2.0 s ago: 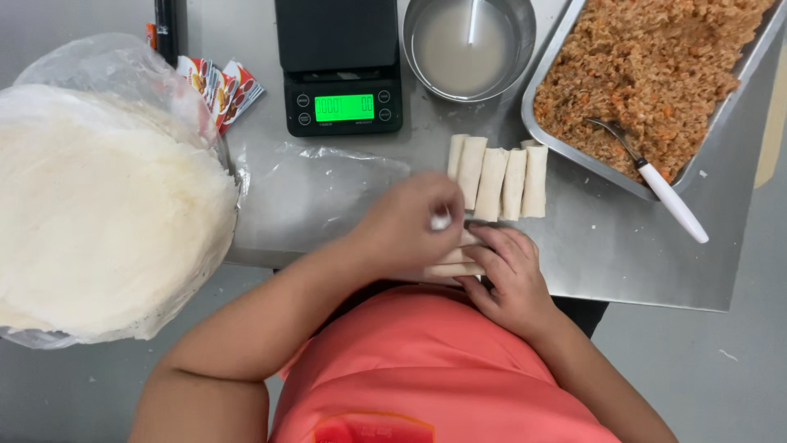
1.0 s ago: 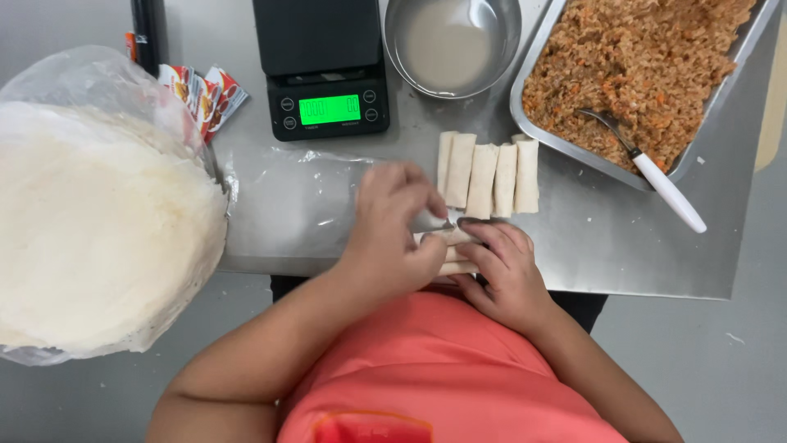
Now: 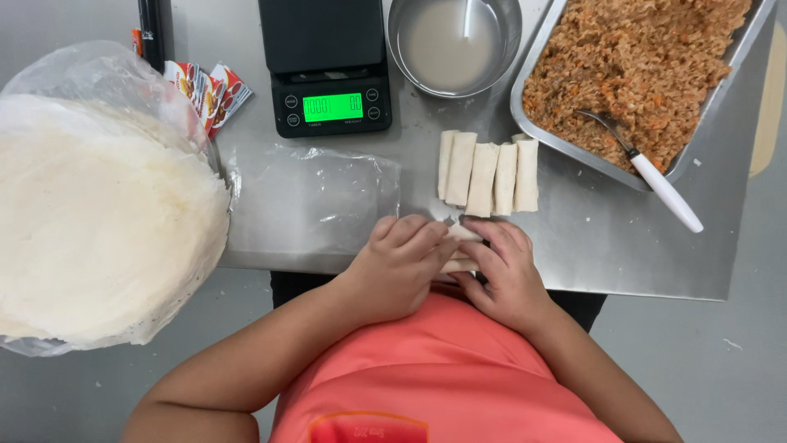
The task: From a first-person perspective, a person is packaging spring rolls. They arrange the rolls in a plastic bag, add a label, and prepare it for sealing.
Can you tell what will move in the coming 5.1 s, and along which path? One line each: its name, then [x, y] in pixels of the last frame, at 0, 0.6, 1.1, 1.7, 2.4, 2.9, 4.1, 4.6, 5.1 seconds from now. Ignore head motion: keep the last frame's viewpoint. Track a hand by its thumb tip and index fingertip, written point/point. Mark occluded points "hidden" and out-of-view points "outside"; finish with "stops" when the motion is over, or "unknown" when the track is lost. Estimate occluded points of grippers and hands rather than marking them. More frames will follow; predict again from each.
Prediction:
clear plastic bag: [315, 199] [315, 199] [315, 199] [315, 199] [315, 199] [315, 199] [310, 205] [328, 214] [371, 227]
bunch of spring rolls: [457, 250] [455, 251] [440, 254] [457, 262] [440, 262] [466, 249] [442, 255] [446, 235] [433, 227]
spring roll: [460, 169] [460, 169] [457, 164] [442, 224] [431, 234] [467, 217] [440, 224] hidden hidden
left hand: [428, 265]/[454, 246] [427, 262]/[451, 230] [460, 175]/[445, 163] [415, 220]/[423, 208] [413, 252]/[414, 248] [381, 242]/[375, 246] [404, 220]/[367, 187] [389, 254]/[382, 266] [418, 268]/[412, 268]
right hand: [452, 271]/[457, 246] [451, 272]/[466, 239] [444, 276]/[448, 234] [456, 284]/[463, 239] [441, 283]/[438, 230] [466, 275]/[480, 218] [447, 276]/[453, 225] [447, 261]/[456, 186] [435, 259]/[442, 203]

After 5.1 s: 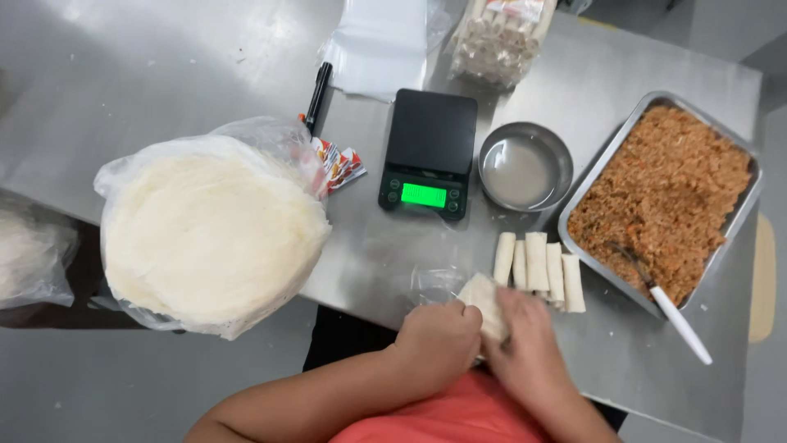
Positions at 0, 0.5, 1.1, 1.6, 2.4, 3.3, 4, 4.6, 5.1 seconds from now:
clear plastic bag: [440, 290] [434, 265] [413, 255] [458, 259] [480, 307] [462, 302] [442, 270] stops
bunch of spring rolls: [484, 306] [486, 289] [439, 282] [450, 275] [451, 312] [419, 266] stops
pair of spring rolls: hidden hidden hidden hidden hidden hidden [542, 257] [519, 308] [522, 310]
left hand: [466, 339]/[461, 337] [478, 329]/[473, 334] [492, 295]/[501, 289] [455, 323]/[458, 321] [479, 260]/[469, 260] [468, 338]/[463, 274] [520, 250]/[486, 248] [503, 326]/[514, 295] [523, 326]/[542, 295]
right hand: [481, 336]/[497, 289] [495, 321]/[500, 281] [458, 314]/[452, 293] [451, 302]/[461, 298] [435, 324]/[459, 277] [460, 335]/[464, 278] [540, 273]/[560, 264] [537, 345]/[540, 303] [531, 342]/[550, 305]

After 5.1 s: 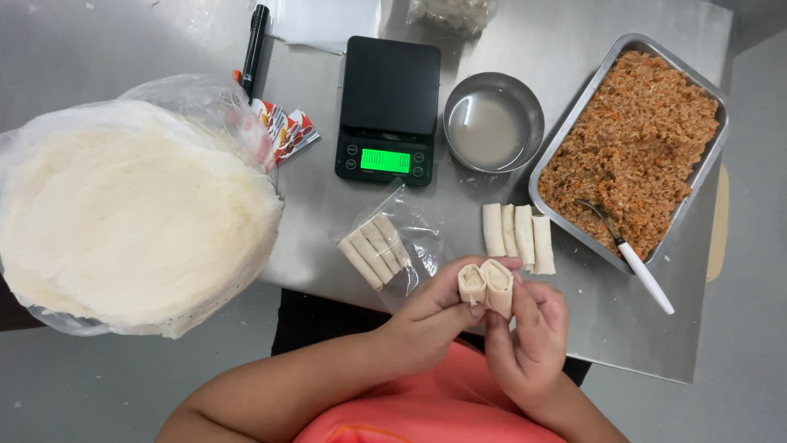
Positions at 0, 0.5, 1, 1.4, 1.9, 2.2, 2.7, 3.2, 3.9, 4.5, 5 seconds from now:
clear plastic bag: [396, 250] [396, 250] [400, 257] [415, 265] [429, 260] [433, 271] [424, 265] [422, 260] [390, 261] [407, 268] [407, 268]
bunch of spring rolls: [370, 255] [370, 255] [370, 255] [370, 255] [394, 258] [391, 243] [394, 236] [391, 252] [363, 248] [371, 243] [371, 243]
pair of spring rolls: [486, 287] [498, 310] [529, 310] [481, 308] [448, 252] [431, 238] [442, 246] [430, 235] [401, 226] [410, 222] [410, 222]
left hand: [487, 305]/[506, 268] [490, 337]/[496, 228] [459, 356]/[468, 301] [440, 309]/[450, 299] [423, 289]/[417, 239] [400, 282]/[422, 249] [445, 282]/[431, 267] [431, 302]/[428, 298] [415, 328]/[418, 295] [499, 220]/[474, 225] [474, 259]/[494, 243]
right hand: [497, 315]/[515, 276] [499, 324]/[511, 261] [525, 330]/[539, 307] [482, 327]/[486, 307] [447, 275]/[455, 254] [464, 302]/[502, 287] [465, 310]/[470, 309] [473, 290]/[473, 282] [401, 267]/[408, 238] [541, 261]/[549, 247] [511, 290]/[528, 259]

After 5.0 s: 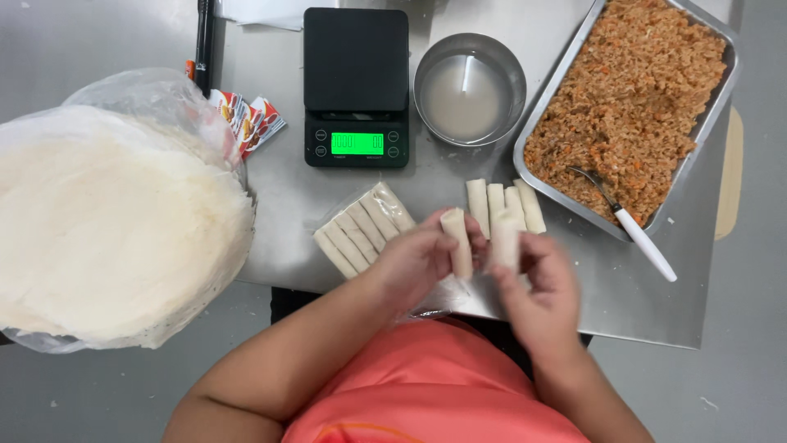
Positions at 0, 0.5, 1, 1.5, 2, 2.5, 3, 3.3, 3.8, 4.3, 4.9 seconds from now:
clear plastic bag: [381, 246] [381, 246] [381, 246] [381, 246] [381, 246] [381, 246] [376, 261] [372, 264] [380, 263] [381, 270] [381, 270]
bunch of spring rolls: [349, 239] [349, 239] [349, 239] [349, 239] [349, 239] [349, 239] [343, 247] [342, 257] [353, 261] [346, 270] [341, 250]
pair of spring rolls: [387, 212] [387, 212] [387, 212] [387, 212] [387, 212] [387, 212] [384, 225] [377, 228] [376, 229] hidden hidden
bunch of spring rolls: [482, 242] [459, 261] [474, 282] [468, 280] [479, 282] [464, 278] [464, 265] [497, 321] [485, 304] [332, 238] [325, 223]
spring roll: [478, 204] [478, 204] [499, 216] [465, 232] [479, 265] [466, 262] [467, 252] hidden hidden hidden hidden
spring roll: [497, 201] [497, 201] [497, 201] [497, 201] [488, 215] [477, 242] [462, 239] hidden hidden hidden hidden
left hand: [454, 241]/[476, 222] [470, 295]/[463, 225] [478, 215]/[490, 210] [448, 237]/[440, 228] [471, 234]/[480, 225] [467, 235]/[463, 234] [384, 320]/[372, 323] [405, 319]/[389, 328] [416, 305]/[404, 309] [435, 350]/[423, 351] [474, 372]/[480, 380]
right hand: [496, 270]/[513, 235] [445, 310]/[483, 249] [466, 298]/[473, 263] [467, 299]/[481, 266] [476, 304]/[494, 261] [459, 293]/[473, 253] [464, 289]/[491, 243] [516, 350]/[496, 294] [489, 329]/[486, 267] [342, 250]/[338, 213] [337, 245]/[327, 191]

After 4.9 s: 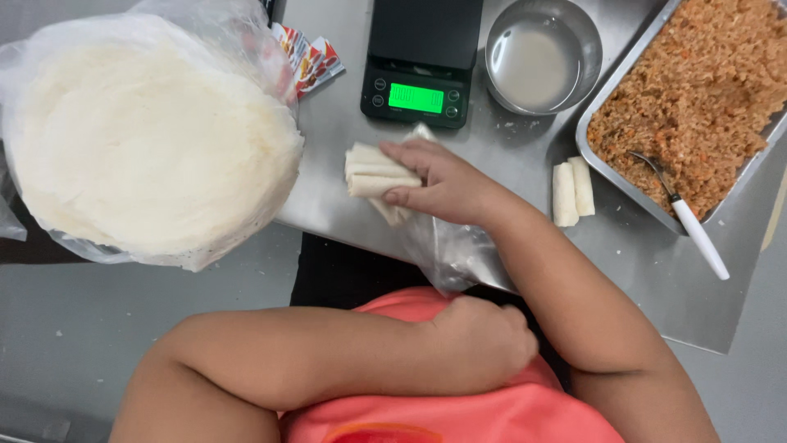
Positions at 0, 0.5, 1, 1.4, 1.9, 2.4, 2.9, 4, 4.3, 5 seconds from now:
clear plastic bag: [433, 224] [426, 201] [423, 202] [430, 207] [417, 201] [425, 208] [417, 192] stops
bunch of spring rolls: [390, 205] [388, 188] [387, 191] [394, 197] [380, 187] stops
bunch of spring rolls: [380, 174] [536, 261] [468, 251] [452, 220] [421, 226] [438, 239] [422, 211] stops
pair of spring rolls: [572, 191] [572, 191] [572, 191] [572, 191] [572, 191] [572, 191] [487, 233] [479, 233] [486, 239] [488, 268]
left hand: [508, 343]/[512, 353] [433, 295]/[443, 291] [467, 284]/[464, 285] [421, 243]/[416, 247] [462, 290]/[459, 281] [451, 275]/[454, 212] [487, 242]/[500, 205] [471, 244]/[467, 209] [486, 259]/[492, 209] [491, 273]/[505, 245]
right hand: [389, 198]/[382, 144] [540, 292]/[562, 245] [476, 290]/[526, 216] [458, 254]/[521, 189] [455, 262]/[473, 211] [532, 240]/[545, 218] [494, 278]/[516, 225] [511, 268]/[513, 236] [508, 267]/[518, 232] [500, 313]/[514, 252]

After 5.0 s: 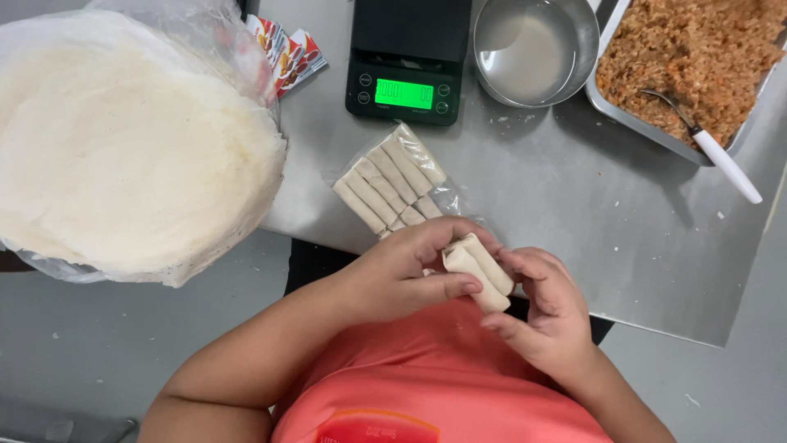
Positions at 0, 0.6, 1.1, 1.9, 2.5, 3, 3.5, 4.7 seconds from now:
clear plastic bag: [403, 193] [404, 197] [401, 201] [458, 239] [482, 246] [480, 238] [483, 226] [430, 204]
bunch of spring rolls: [370, 192] [370, 192] [370, 192] hidden hidden [442, 264] [445, 249] [382, 211]
pair of spring rolls: [414, 159] [414, 159] [414, 159] hidden hidden [435, 211] [440, 197] [399, 172]
bunch of spring rolls: [412, 218] [403, 223] [405, 229] hidden hidden [508, 261] [508, 242] hidden
pair of spring rolls: [478, 272] [528, 278] [487, 267] hidden hidden [509, 200] [511, 190] [464, 190]
red and white label: hidden hidden hidden hidden hidden hidden [273, 45] [455, 267]
left hand: [480, 286]/[494, 255] [464, 262]/[465, 245] [475, 249]/[477, 239] [390, 269]/[393, 257] [470, 284]/[490, 237] [255, 64]/[237, 44] [236, 52]/[252, 55] [448, 267]/[450, 236]
right hand: [490, 321]/[505, 257] [538, 298]/[535, 267] [470, 284]/[487, 255] [533, 253]/[541, 260] [528, 276]/[518, 256] [552, 218]/[553, 228] [554, 210]/[560, 215] [472, 249]/[472, 240]

